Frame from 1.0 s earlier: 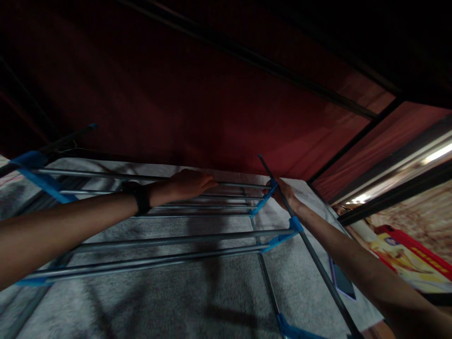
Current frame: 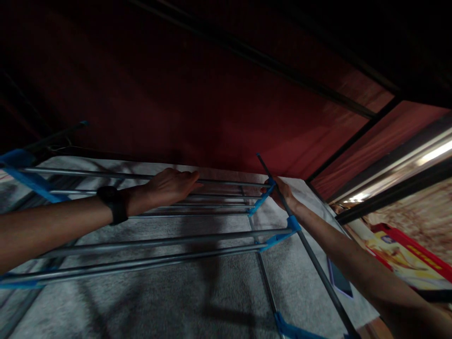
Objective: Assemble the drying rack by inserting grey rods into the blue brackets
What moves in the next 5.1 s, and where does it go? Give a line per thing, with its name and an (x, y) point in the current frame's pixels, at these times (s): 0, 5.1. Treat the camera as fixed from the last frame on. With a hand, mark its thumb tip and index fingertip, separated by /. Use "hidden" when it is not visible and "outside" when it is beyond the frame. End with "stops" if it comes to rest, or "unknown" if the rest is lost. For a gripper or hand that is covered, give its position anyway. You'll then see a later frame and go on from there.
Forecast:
drying rack frame with blue brackets: (173, 226) (169, 245)
grey metal rod: (161, 178) (152, 198)
left hand: (199, 186)/(193, 183) (71, 154)/(56, 162)

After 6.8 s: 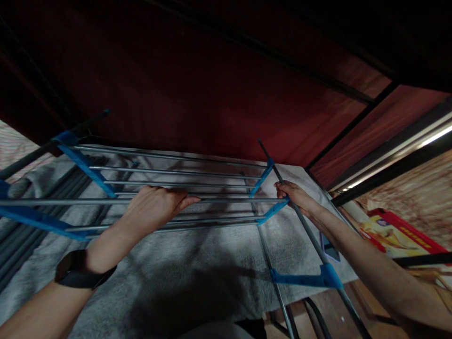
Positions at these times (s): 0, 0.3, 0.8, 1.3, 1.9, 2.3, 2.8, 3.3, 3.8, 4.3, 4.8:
left hand: (196, 200)/(181, 199) (190, 202)/(175, 206) (189, 194)/(180, 194) (189, 195)/(178, 195) (191, 194)/(180, 196) (190, 202)/(179, 198) (191, 200)/(183, 199) unknown

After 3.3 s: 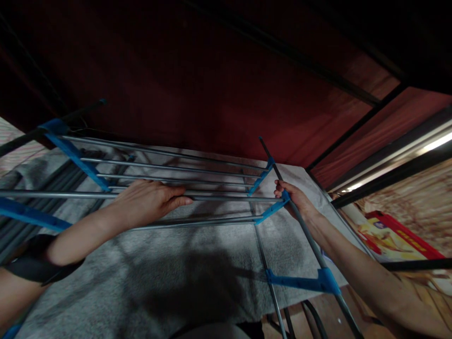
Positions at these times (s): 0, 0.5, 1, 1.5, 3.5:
grey metal rod: (153, 197) (153, 197) (153, 197) (152, 197) (172, 202)

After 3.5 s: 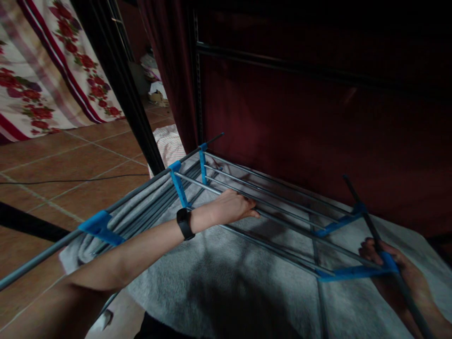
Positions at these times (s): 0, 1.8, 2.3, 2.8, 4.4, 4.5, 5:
grey metal rod: (272, 181) (262, 169) (261, 172) stops
left hand: (260, 217)/(247, 212) (279, 180)/(274, 182) (279, 182)/(272, 185) stops

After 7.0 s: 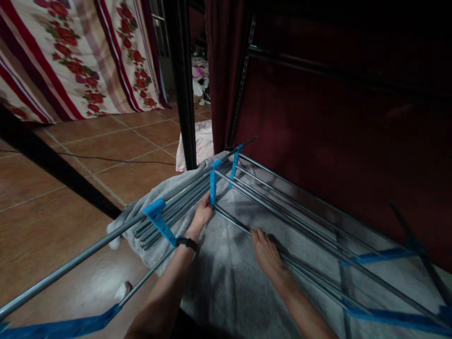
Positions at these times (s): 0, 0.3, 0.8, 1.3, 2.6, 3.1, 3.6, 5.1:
drying rack frame with blue brackets: (279, 226) (276, 228) (273, 222) (271, 219) (271, 220) (271, 219) hidden (270, 216)
grey metal rod: (286, 224) (286, 224) (286, 224) (286, 224) (286, 224) (286, 224) (286, 224) (277, 215)
grey metal rod: (268, 245) (268, 242) (264, 237) (263, 234) (265, 239) (266, 238) (265, 239) (265, 232)
left hand: (215, 205)/(217, 195) (209, 193)/(216, 196) (206, 183)/(218, 197) stops
right hand: (261, 241)/(251, 234) (260, 238)/(253, 233) (241, 225)/(239, 219) (218, 205)/(215, 193) (218, 203)/(215, 198) (217, 204)/(214, 200) (216, 204)/(216, 192) (254, 202)/(253, 202)

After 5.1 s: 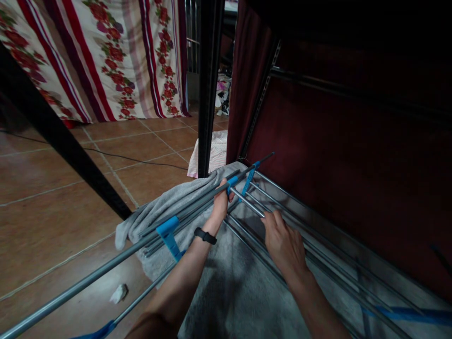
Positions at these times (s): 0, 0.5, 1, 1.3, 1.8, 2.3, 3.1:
drying rack frame with blue brackets: (282, 240) (282, 241) (294, 249) (289, 240) (293, 241) (299, 243) (299, 243)
grey metal rod: (290, 239) (292, 242) (338, 259) (332, 256) (336, 265) (340, 261) (336, 260)
left hand: (224, 178)/(231, 194) (224, 177)/(231, 194) (227, 174)/(230, 183) (222, 176)/(229, 181) unknown
right hand: (266, 222)/(264, 221) (265, 219)/(263, 221) (262, 221)/(265, 211) (271, 222)/(265, 217) (272, 224)/(266, 219) (272, 222)/(267, 217) outside

